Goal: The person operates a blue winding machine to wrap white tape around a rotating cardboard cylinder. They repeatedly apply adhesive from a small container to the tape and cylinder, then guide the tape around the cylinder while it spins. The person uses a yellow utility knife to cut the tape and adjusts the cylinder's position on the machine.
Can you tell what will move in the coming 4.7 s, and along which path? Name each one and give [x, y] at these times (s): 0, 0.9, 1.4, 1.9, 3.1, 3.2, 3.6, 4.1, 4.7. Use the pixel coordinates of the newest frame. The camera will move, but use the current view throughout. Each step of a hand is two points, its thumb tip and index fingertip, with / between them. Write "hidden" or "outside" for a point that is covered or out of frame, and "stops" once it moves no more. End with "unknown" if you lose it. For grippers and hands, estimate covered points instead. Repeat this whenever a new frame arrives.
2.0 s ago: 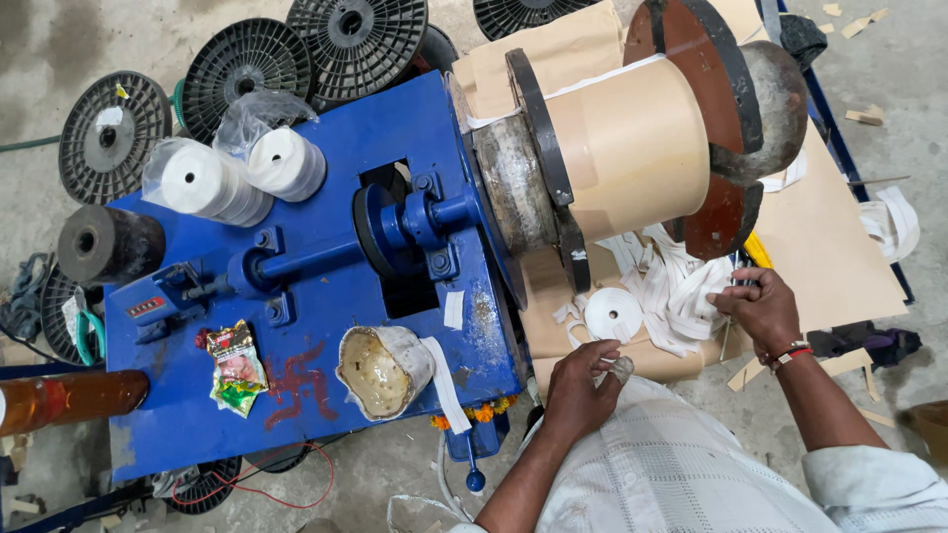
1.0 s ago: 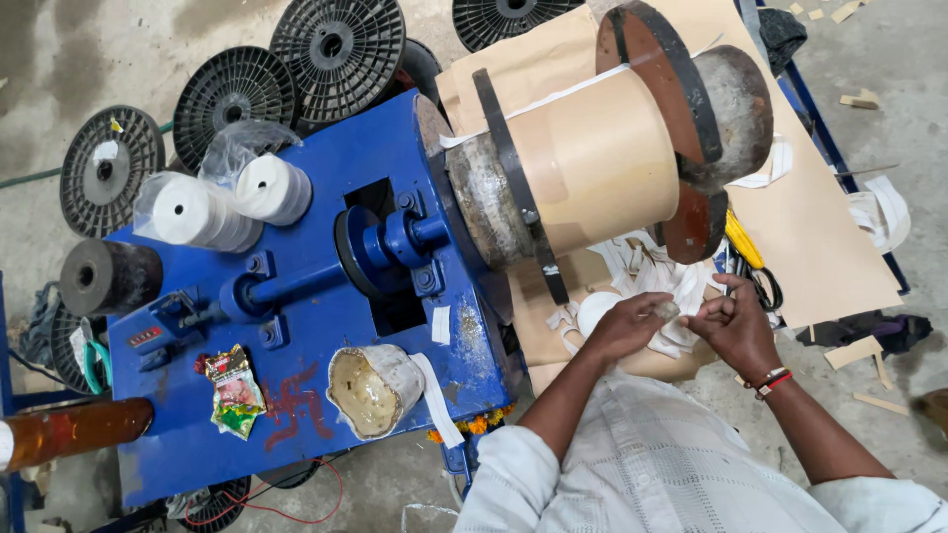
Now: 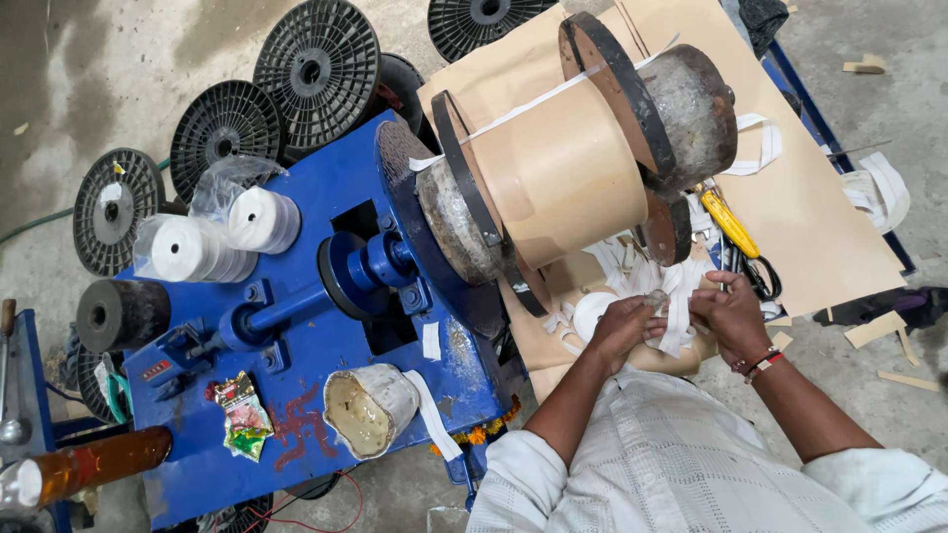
long white tape strip: [678, 308] [691, 296] [708, 318] [688, 313] [623, 187] [622, 187] [625, 189] [627, 185] [616, 193]
left hand: [654, 305]/[668, 304] [660, 314]/[683, 289] [691, 360]/[707, 324] [575, 384]/[595, 353] [488, 268]/[476, 235] [488, 266]/[477, 232] [485, 268]/[476, 237] [489, 267]/[474, 236] [500, 275]/[469, 242]
right hand: [690, 301]/[707, 277] [706, 291]/[736, 269] [746, 305]/[727, 281] [772, 259]/[814, 211] [690, 153]/[753, 111] [692, 156]/[755, 111] [701, 151]/[771, 103] [700, 144]/[765, 108] [741, 147]/[798, 102]

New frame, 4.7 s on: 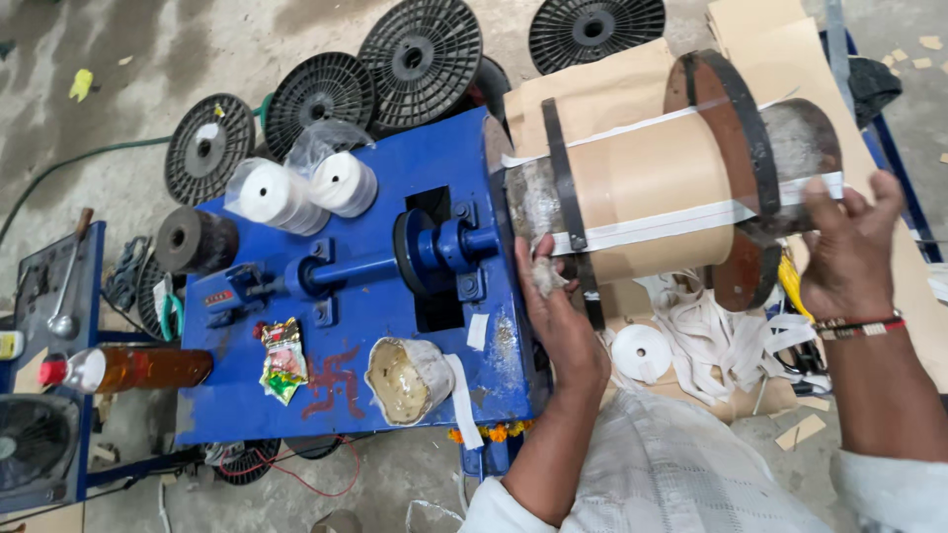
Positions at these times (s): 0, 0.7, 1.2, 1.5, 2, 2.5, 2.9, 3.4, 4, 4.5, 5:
cardboard-wrapped cylinder with brown flanges: [652, 200] [652, 200] [652, 200] [652, 200] [653, 212] [647, 201] [649, 221] hidden hidden [629, 230] [629, 230]
long white tape strip: [684, 221] [670, 223] [640, 221] stops
left hand: [552, 278]/[526, 241] [605, 307]/[527, 252] [587, 358]/[525, 289] [545, 349]/[489, 312] [560, 354]/[518, 316] [549, 346]/[513, 309] [542, 358]/[504, 314] [551, 358]/[523, 319] [568, 369]/[535, 328] [546, 376]/[511, 326] [544, 352]/[515, 314]
right hand: [815, 201]/[882, 168] [623, 291]/[662, 225] [704, 296]/[794, 273] [722, 273]/[789, 248] [761, 250]/[866, 217] [729, 205]/[789, 174] [728, 108]/[777, 46] [429, 448]/[404, 392] [411, 470]/[411, 403] [411, 468]/[393, 440] [456, 432]/[454, 408]

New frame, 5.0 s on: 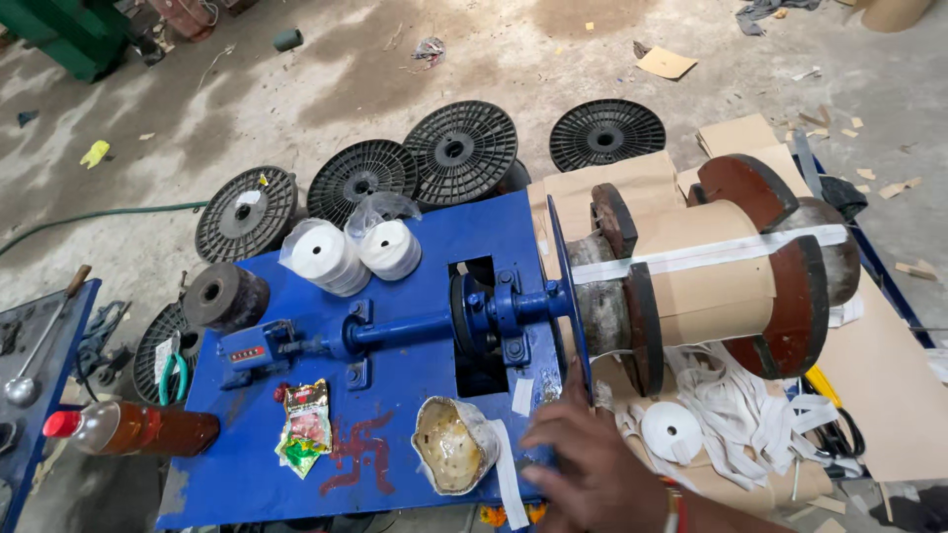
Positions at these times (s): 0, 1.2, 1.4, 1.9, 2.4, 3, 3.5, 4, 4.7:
right hand: [544, 468]/[543, 440] [668, 346]/[663, 292] [669, 333]/[656, 299] [670, 332]/[657, 283] [654, 324]/[655, 290] [659, 356]/[654, 281] [697, 316]/[701, 269] [712, 381]/[716, 342] [663, 401]/[666, 386]

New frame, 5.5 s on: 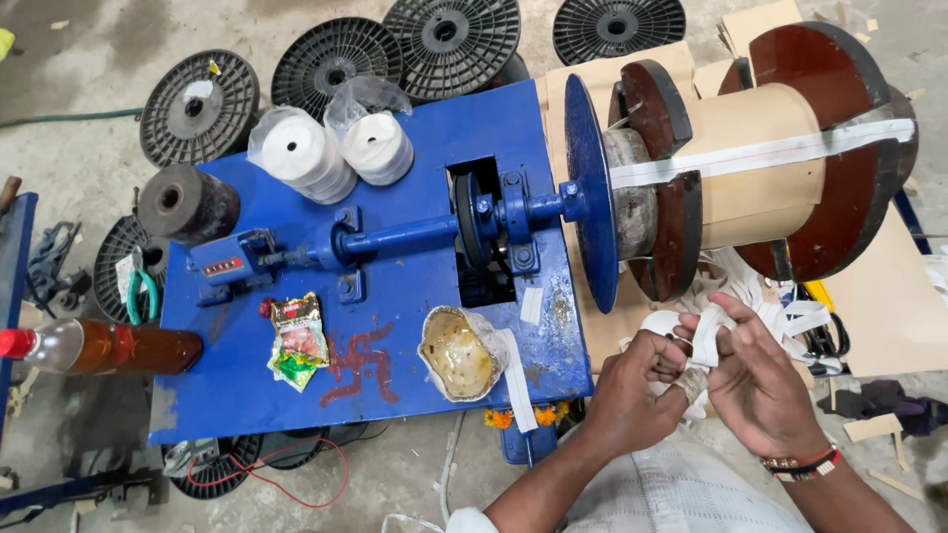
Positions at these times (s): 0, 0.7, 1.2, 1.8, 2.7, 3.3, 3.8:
short white tape strip: [707, 338] [731, 382] [710, 237] [683, 182] [700, 187] stops
left hand: [695, 384]/[678, 361] [648, 393]/[749, 356] [664, 274]/[694, 260] [669, 193]/[662, 193] [691, 192]/[647, 200] [724, 177]/[672, 200] [715, 194]/[645, 206]
right hand: [730, 337]/[714, 303] [729, 313]/[742, 253] [724, 232]/[750, 192] [695, 181]/[739, 154] [703, 215]/[744, 186] [661, 232]/[740, 186] [641, 258]/[658, 211]

